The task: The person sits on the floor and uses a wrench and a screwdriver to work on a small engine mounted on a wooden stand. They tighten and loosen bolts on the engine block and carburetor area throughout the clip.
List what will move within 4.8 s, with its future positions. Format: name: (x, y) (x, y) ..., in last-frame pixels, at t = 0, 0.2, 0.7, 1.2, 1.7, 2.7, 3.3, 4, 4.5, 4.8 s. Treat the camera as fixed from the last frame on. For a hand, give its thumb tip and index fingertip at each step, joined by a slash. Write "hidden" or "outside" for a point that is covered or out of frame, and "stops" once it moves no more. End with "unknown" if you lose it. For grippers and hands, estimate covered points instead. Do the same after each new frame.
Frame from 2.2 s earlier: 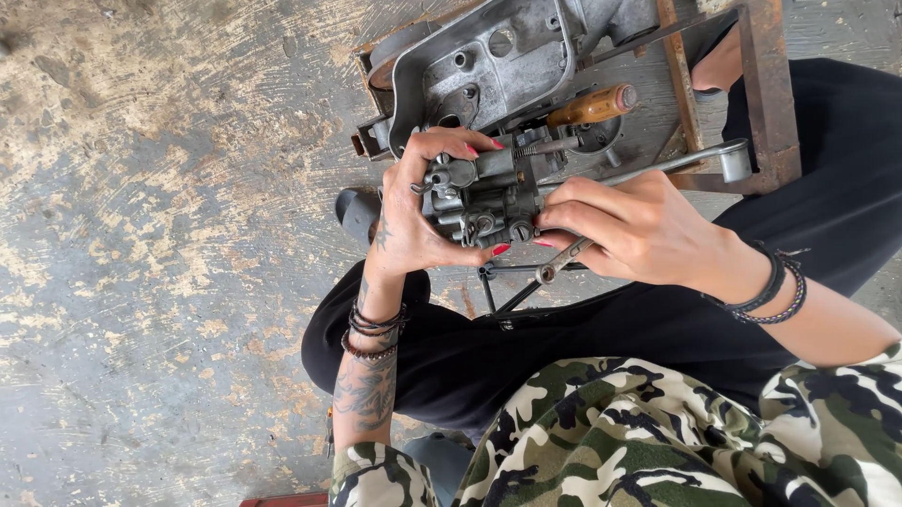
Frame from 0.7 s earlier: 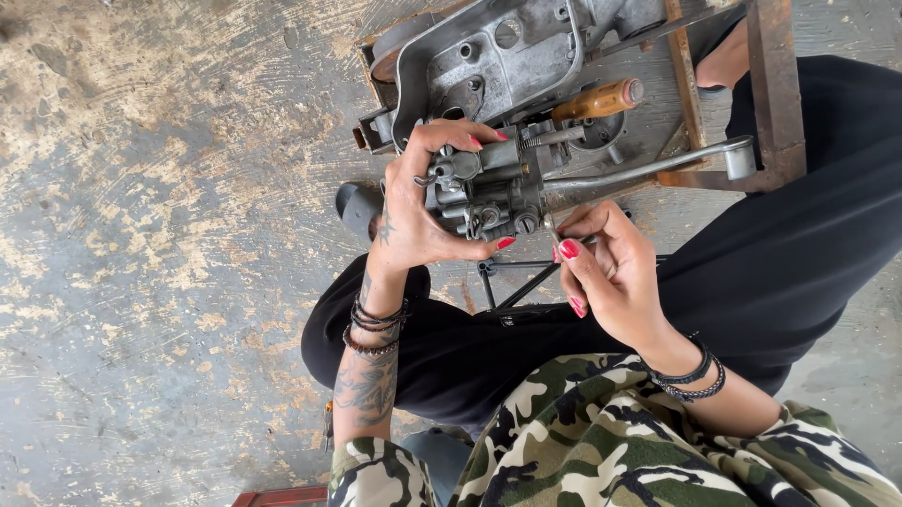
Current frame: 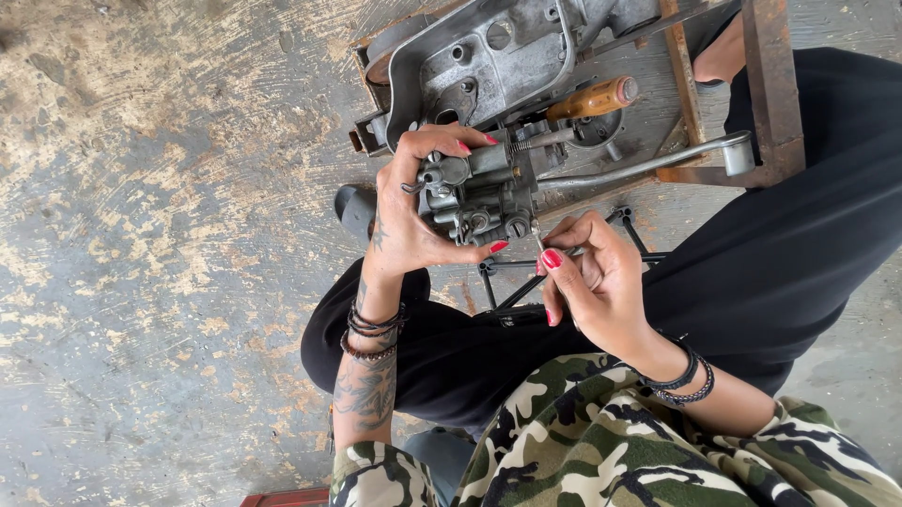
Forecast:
small steel combination wrench: (544, 251) (540, 242) (549, 223) (576, 244) (547, 242) (541, 238) (595, 242) (550, 255) (541, 247) (544, 233)
right hand: (551, 255)/(553, 250) (550, 247)/(550, 243) (538, 224)/(542, 215) (571, 244)/(580, 228) (553, 248)/(552, 242) (543, 240)/(544, 238) (596, 243)/(590, 225) (561, 269)/(557, 245) (544, 257)/(541, 241) (551, 239)/(555, 228)

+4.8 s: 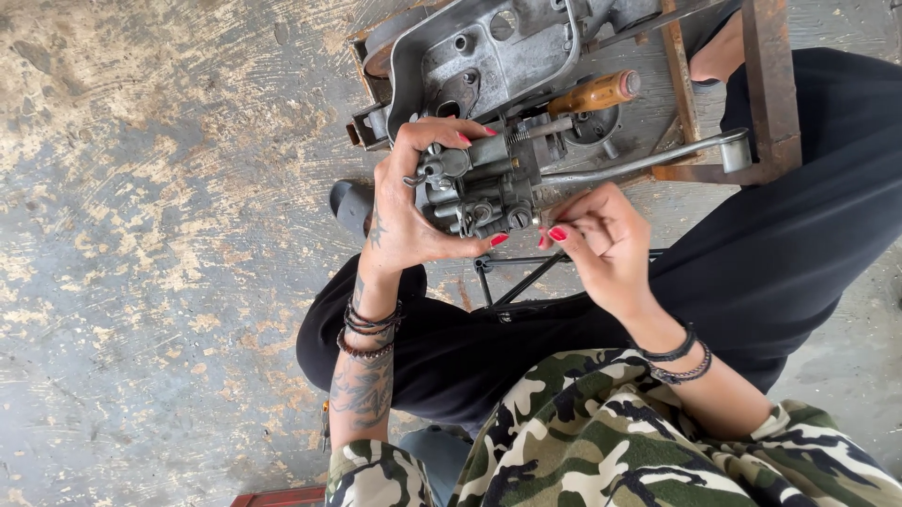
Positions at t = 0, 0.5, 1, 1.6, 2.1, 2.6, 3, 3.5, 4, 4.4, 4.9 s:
small steel combination wrench: (547, 225) (556, 248) (609, 217) (549, 254) (547, 250) (547, 251) (546, 251) (542, 229) (550, 221) (583, 207) (583, 183)
grey metal carburetor: (476, 183) (479, 185) (476, 186) (475, 183) (475, 183) (476, 184) (474, 183) (473, 183) (471, 191) (512, 184) (510, 180)
left hand: (506, 231)/(458, 149) (508, 232)/(460, 153) (507, 232)/(457, 153) (507, 230)/(457, 151) (507, 232)/(457, 151) (507, 232)/(457, 151) (509, 229)/(459, 150) (505, 229)/(455, 151) (501, 238)/(455, 156) (537, 235)/(504, 150) (534, 232)/(497, 145)
right hand: (554, 232)/(558, 220) (568, 254)/(558, 235) (610, 233)/(604, 215) (558, 265)/(555, 247) (561, 264)/(555, 247) (562, 264)/(556, 248) (560, 264)/(554, 249) (551, 237)/(553, 222) (555, 224)/(574, 212) (580, 215)/(588, 189) (590, 182)/(611, 116)

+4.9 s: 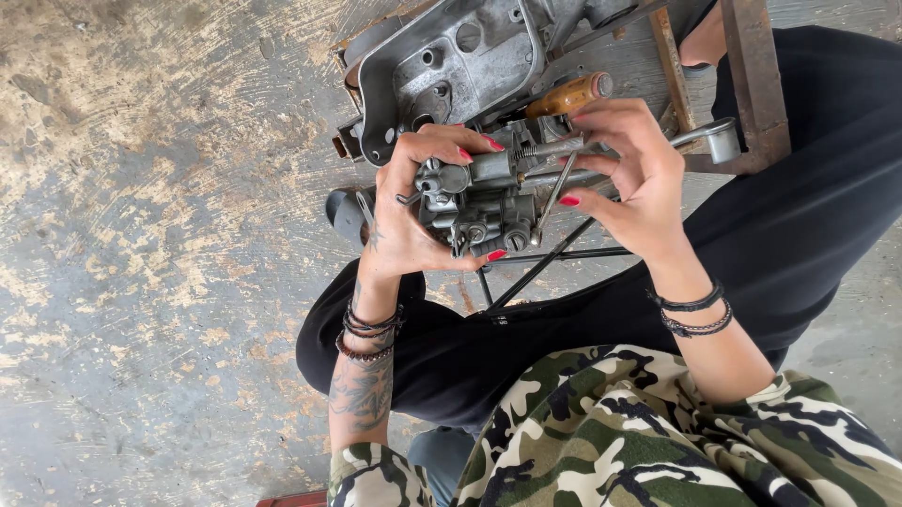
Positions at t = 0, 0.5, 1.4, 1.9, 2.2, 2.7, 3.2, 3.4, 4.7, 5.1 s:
small steel combination wrench: (555, 193) (563, 160) (544, 188) (588, 215) (590, 256) (600, 205) (613, 242) (591, 247) (554, 259) (576, 245)
right hand: (562, 193)/(580, 124) (599, 131)/(604, 86) (553, 173)/(547, 154) (564, 236)/(559, 233) (575, 281)/(558, 273) (531, 233)/(542, 220) (533, 233)/(541, 220) (539, 230)/(544, 211) (558, 276)/(537, 286) (576, 260)/(560, 249)

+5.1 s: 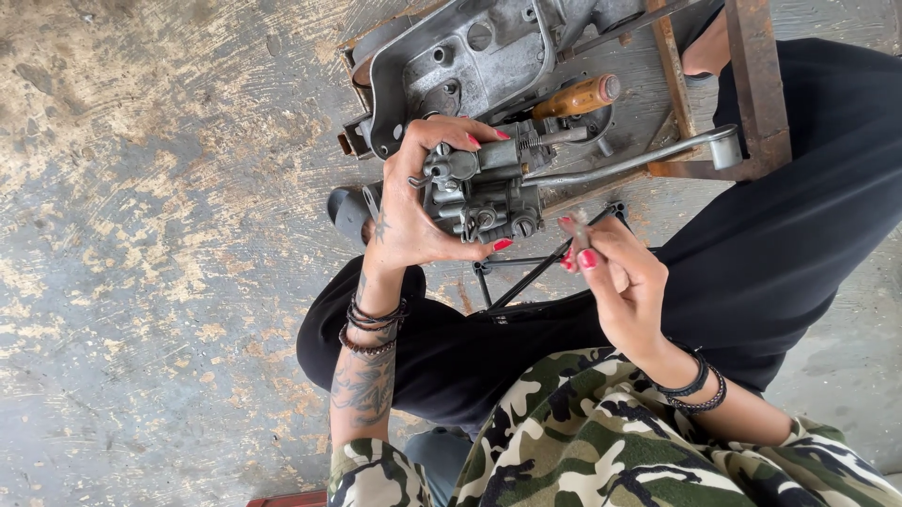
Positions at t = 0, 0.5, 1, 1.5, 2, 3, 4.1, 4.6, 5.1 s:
small steel combination wrench: (582, 242) (560, 256) (562, 262) (564, 273) (566, 280) (560, 203) (587, 201) (570, 259) (563, 260)
right hand: (582, 257)/(566, 247) (565, 276)/(552, 255) (568, 279)/(552, 260) (565, 283)/(547, 263) (566, 288)/(544, 271) (558, 208)/(563, 187) (603, 202)/(632, 158) (578, 277)/(578, 271) (573, 278)/(573, 275)

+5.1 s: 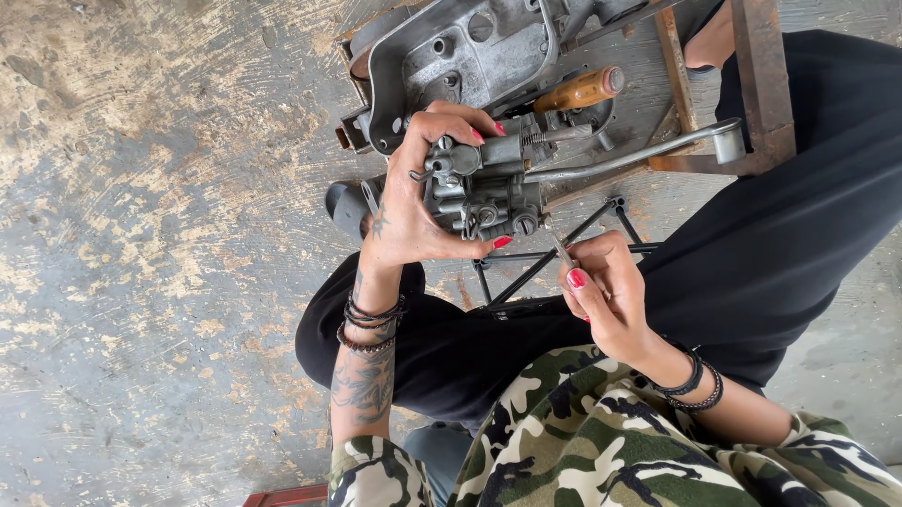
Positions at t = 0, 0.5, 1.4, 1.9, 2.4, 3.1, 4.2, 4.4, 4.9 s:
small steel combination wrench: (565, 255) (557, 272) (557, 217) (554, 193) (552, 183) (556, 179) (576, 256) (566, 272) (566, 291)
right hand: (576, 273)/(575, 270) (565, 287)/(573, 284) (562, 226)/(562, 214) (566, 190)/(566, 169) (562, 165)/(572, 118) (566, 166)/(561, 123) (588, 266)/(582, 279) (579, 285)/(570, 305) (566, 305)/(570, 330)

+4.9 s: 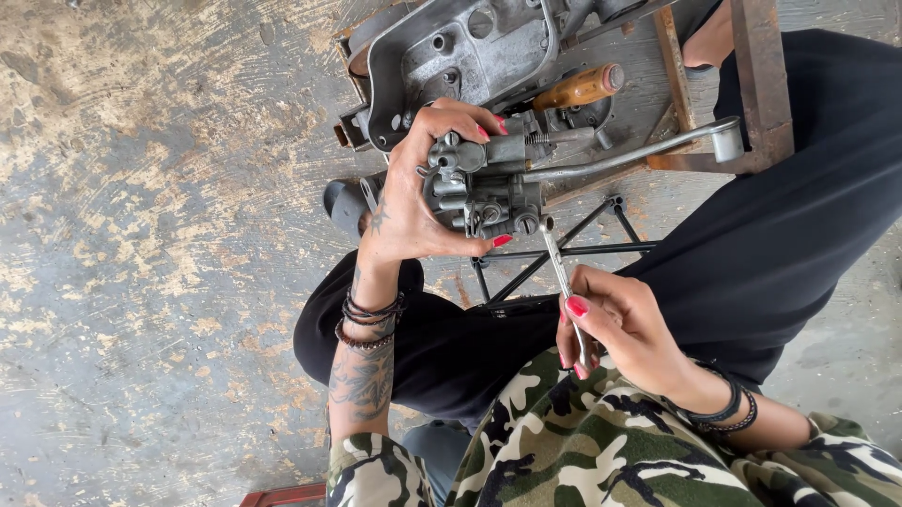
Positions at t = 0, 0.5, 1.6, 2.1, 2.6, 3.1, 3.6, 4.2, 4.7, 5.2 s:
small steel combination wrench: (565, 289) (593, 290) (578, 156) (557, 149) (592, 258) (548, 281) (548, 226) (563, 178) (589, 186) (635, 253)
right hand: (566, 302)/(569, 328) (621, 317)/(585, 321) (581, 99)/(585, 140) (538, 93)/(557, 136) (581, 283)/(595, 267) (537, 375)/(540, 310) (556, 248)/(543, 247) (573, 180)/(577, 185) (591, 188)/(593, 186) (565, 227)/(574, 219)

